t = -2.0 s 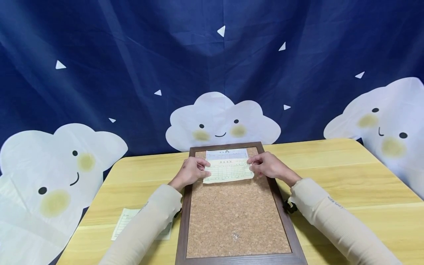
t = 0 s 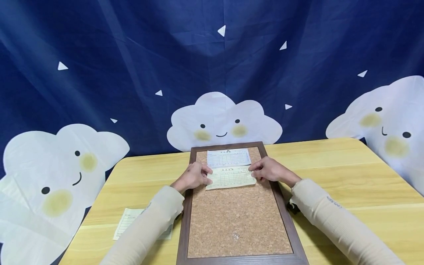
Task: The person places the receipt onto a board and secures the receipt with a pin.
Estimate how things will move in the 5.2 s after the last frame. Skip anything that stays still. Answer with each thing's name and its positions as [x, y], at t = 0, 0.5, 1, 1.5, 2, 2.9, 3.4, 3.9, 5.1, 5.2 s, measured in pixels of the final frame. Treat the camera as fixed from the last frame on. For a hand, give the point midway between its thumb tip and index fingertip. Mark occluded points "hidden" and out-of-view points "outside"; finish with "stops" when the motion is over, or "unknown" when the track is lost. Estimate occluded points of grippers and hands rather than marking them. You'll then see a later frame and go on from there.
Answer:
right hand: [250, 173] [249, 175] [249, 176] [250, 177] [251, 176] [271, 168] [281, 171] [293, 178] [306, 193] [306, 193]

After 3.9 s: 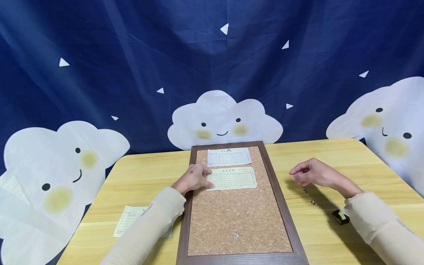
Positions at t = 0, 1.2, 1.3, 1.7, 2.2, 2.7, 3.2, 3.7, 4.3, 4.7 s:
small metal push pin: [305, 191] [305, 190] [305, 190] [305, 190] [304, 189] [300, 185] [297, 182] [294, 179] [287, 175] [284, 170]
right hand: [293, 178] [306, 192] [306, 193] [306, 193] [305, 193] [302, 189] [301, 184] [294, 180] [288, 175] [284, 170]

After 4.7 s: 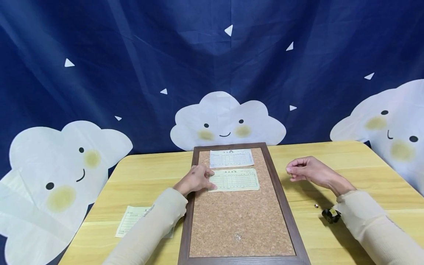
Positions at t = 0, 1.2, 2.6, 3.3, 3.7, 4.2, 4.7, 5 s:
small metal push pin: [288, 172] [275, 165] [256, 162] [248, 159] [245, 159] [242, 159] [238, 161] [236, 162]
right hand: [287, 172] [274, 165] [257, 161] [248, 159] [245, 159] [241, 158] [237, 160] [235, 161]

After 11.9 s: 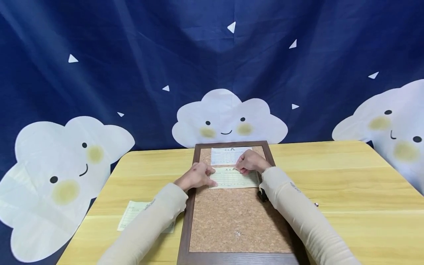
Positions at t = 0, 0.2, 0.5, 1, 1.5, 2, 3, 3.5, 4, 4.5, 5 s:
left hand: [215, 179] [214, 179] [213, 179] [206, 180] [196, 184] [188, 189] [172, 198] [163, 198] [155, 202] [144, 203] [134, 204]
right hand: [236, 169] [236, 168] [239, 167] [241, 169] [244, 176] [252, 178] [263, 190] [270, 197] [277, 200] [284, 204] [287, 205]

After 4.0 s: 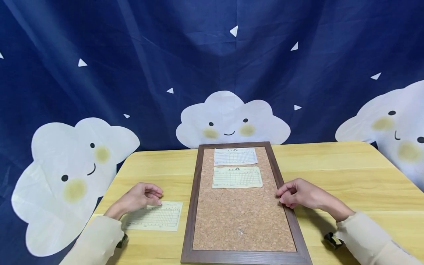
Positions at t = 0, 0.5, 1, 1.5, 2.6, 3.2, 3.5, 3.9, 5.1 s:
pale yellow receipt: [154, 216] [154, 216] [154, 216] [155, 216] [154, 207] [155, 200] [161, 199] [167, 197] [180, 193]
left hand: [160, 201] [150, 201] [140, 202] [136, 207] [132, 198] [133, 192] [138, 191] [144, 190] [156, 186]
right hand: [279, 200] [286, 204] [289, 205] [289, 206] [290, 207] [290, 207] [287, 205] [285, 204] [275, 194]

